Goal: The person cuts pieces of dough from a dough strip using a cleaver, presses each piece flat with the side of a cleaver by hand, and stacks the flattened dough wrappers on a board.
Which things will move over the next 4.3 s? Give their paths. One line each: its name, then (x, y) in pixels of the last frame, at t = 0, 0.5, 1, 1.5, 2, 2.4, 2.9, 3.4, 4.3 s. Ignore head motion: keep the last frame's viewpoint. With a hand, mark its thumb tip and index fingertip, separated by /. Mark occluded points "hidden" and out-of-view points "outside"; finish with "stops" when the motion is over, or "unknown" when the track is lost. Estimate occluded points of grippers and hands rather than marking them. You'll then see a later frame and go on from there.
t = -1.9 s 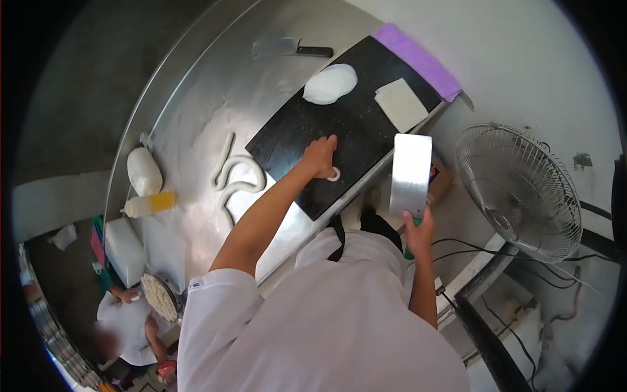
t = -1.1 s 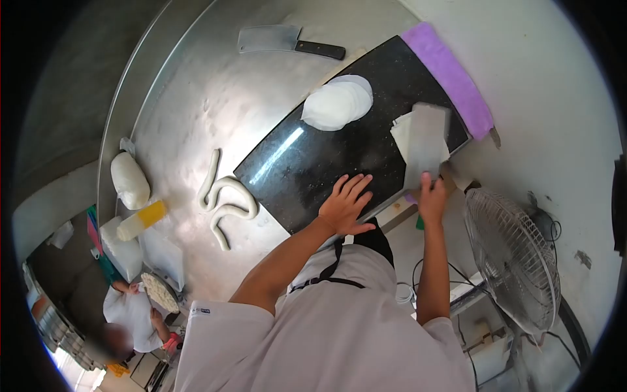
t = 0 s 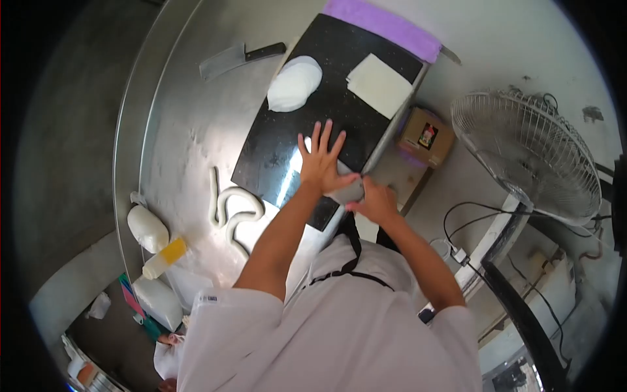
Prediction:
green-handled cleaver: (338, 184) (337, 172) (343, 159) (347, 152) (345, 156) (347, 152) (343, 163) (350, 152) (336, 205)
left hand: (357, 172)/(341, 130) (361, 177)/(366, 127) (369, 163)/(373, 115) (369, 151)/(361, 104) (366, 152)/(357, 104) (372, 146)/(358, 97) (360, 163)/(366, 120) (370, 155)/(387, 120) (325, 174)/(329, 170)
right hand: (349, 199)/(363, 178) (343, 209)/(363, 183) (350, 187)/(371, 162) (361, 183)/(377, 152) (359, 189)/(372, 157) (368, 180)/(379, 146) (355, 200)/(372, 167) (362, 189)/(381, 161) (350, 230)/(361, 219)

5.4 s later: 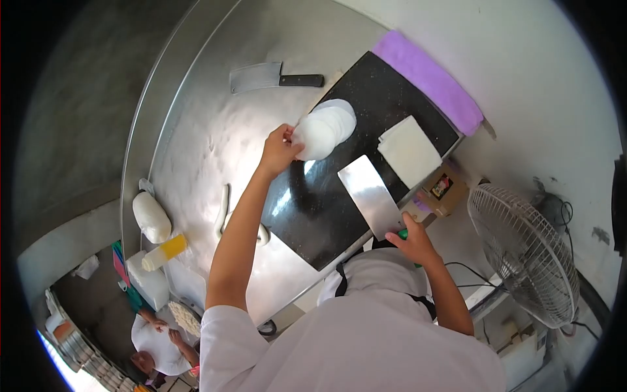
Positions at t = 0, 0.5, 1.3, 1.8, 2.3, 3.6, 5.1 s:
green-handled cleaver: (373, 199) (371, 189) (250, 275) (249, 271) (401, 231) (416, 192) (357, 211)
long white dough strip: (231, 218) (231, 218) (246, 211) (235, 219) stops
white dough piece: hidden hidden (235, 282) (228, 285) (331, 242) hidden (346, 237)
left hand: (304, 142)/(299, 131) (283, 154)/(276, 142) (244, 279)/(238, 277) (237, 276)/(233, 276) (338, 232)/(336, 225) (383, 228)/(369, 193) (375, 223)/(393, 179)
right hand: (388, 231)/(399, 219) (391, 221)/(401, 205) (268, 279)/(267, 271) (268, 277)/(267, 269) (395, 263)/(404, 255) (416, 211)/(419, 219) (357, 243)/(383, 226)

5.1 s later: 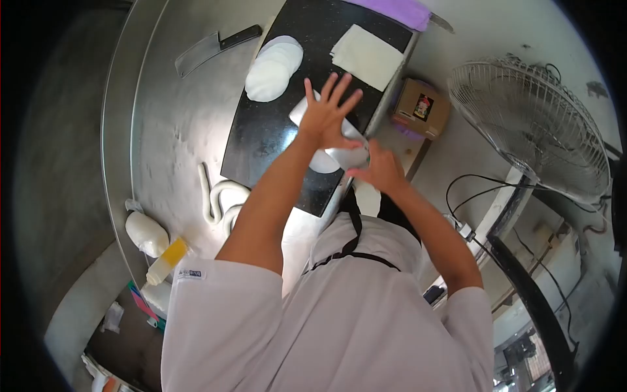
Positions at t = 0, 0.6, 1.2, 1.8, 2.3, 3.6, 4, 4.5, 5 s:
green-handled cleaver: (335, 135) (335, 135) (347, 153) (349, 122) (343, 119) (350, 98) (341, 158) (334, 208) (342, 199)
white dough piece: (324, 162) (324, 162) (324, 162) (324, 162) (324, 162) (324, 162) (327, 164) (328, 153) (287, 102)
left hand: (359, 141)/(359, 89) (358, 139)/(365, 90) (371, 153)/(369, 103) (372, 116)/(355, 67) (367, 115)/(358, 65) (335, 144)/(366, 128) (327, 145)/(334, 144) (326, 136)/(336, 130) (290, 103)/(291, 80)
right hand: (348, 170)/(370, 145) (343, 172)/(366, 147) (362, 182)/(381, 151) (372, 152)/(383, 116) (365, 150)/(376, 118) (366, 129)/(370, 113) (352, 183)/(358, 169) (356, 233)/(366, 224) (362, 228)/(373, 219)

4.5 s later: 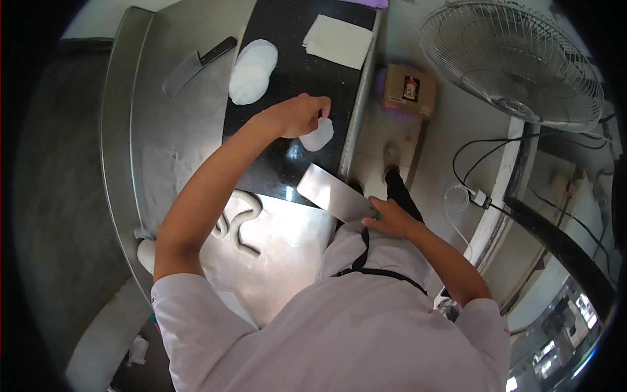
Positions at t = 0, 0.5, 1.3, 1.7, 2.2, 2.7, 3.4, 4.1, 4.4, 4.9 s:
green-handled cleaver: (338, 196) (344, 183) (327, 125) (328, 117) (328, 115) (337, 119) (291, 160) (275, 213) (257, 251) (267, 241)
stack of round dough wrappers: (253, 72) (253, 72) (253, 72) (257, 66) (253, 72) (244, 77) (227, 307) (229, 312) stops
long white dough strip: (240, 214) (240, 214) (240, 214) (240, 214) (240, 214) (240, 214) (240, 214) (240, 214) (225, 219) (225, 207)
white dough piece: (316, 134) (266, 90) (246, 79) hidden hidden hidden hidden hidden hidden hidden
left hand: (313, 120)/(322, 112) (269, 92)/(267, 71) (252, 52)/(240, 33) (252, 63)/(234, 54) (246, 61)/(239, 57) (239, 87)/(224, 82) (224, 317)/(220, 315) (254, 282)/(245, 283) (258, 260)/(248, 263) (249, 258)/(245, 261)
right hand: (365, 218)/(375, 207) (370, 210)/(380, 198) (368, 128)/(370, 116) (366, 122)/(368, 110) (367, 121)/(371, 109) (370, 128)/(361, 117) (316, 180)/(314, 165) (301, 228)/(298, 208) (274, 248)/(272, 239) (289, 243)/(287, 231)

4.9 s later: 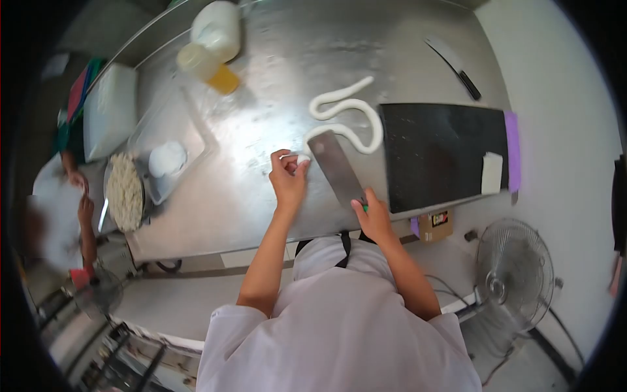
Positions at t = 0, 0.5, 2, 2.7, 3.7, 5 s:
green-handled cleaver: (338, 171) (469, 225) (438, 240) (452, 177) (440, 188) (456, 184)
white dough piece: (303, 160) (444, 195) hidden (450, 193) stops
left hand: (306, 158)/(298, 153) (433, 190)/(437, 183) (462, 184)/(472, 165) (457, 188)/(483, 168) (445, 204)/(472, 185) (462, 195)/(487, 175)
right hand: (356, 198)/(364, 189) (456, 242)/(459, 241) (435, 249)/(428, 258) (439, 201)/(452, 199) (427, 215)/(439, 212) (447, 211)/(457, 206)

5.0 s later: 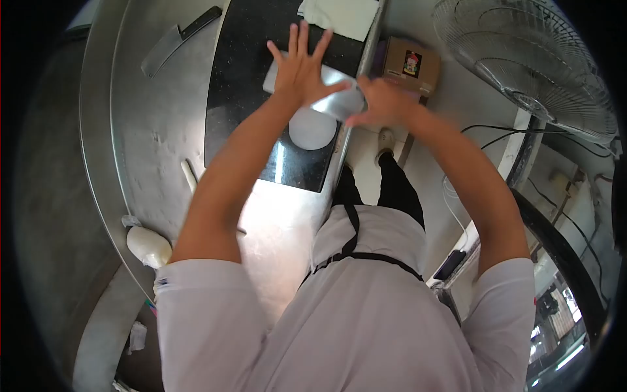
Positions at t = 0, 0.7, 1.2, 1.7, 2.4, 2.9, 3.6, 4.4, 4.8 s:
green-handled cleaver: (321, 90) (328, 91) (390, 127) (326, 163) (318, 116) (299, 123) (237, 228) (392, 75) outside
long white dough strip: (191, 178) (191, 178) (191, 178) (191, 178) (191, 178) (201, 199) (209, 209) (215, 191) (215, 191)
white dough piece: (312, 127) (312, 127) (305, 135) (300, 141) outside stops
white dough piece: hidden hidden hidden hidden hidden hidden (237, 241) (315, 130) hidden
left hand: (346, 80)/(328, 28) (312, 121)/(342, 103) (308, 108)/(314, 108) (293, 129)/(299, 119) outside (228, 219)/(214, 220) (239, 238)/(231, 244) (311, 130)/(299, 111) (346, 97)/(307, 69)
right hand: (351, 125)/(364, 89) (351, 123)/(354, 103) (404, 159)/(409, 141) (353, 186)/(361, 166) (354, 121)/(355, 105) (330, 127)/(329, 113) (253, 221)/(245, 213) (402, 117)/(407, 104) (378, 20)/(374, 32)

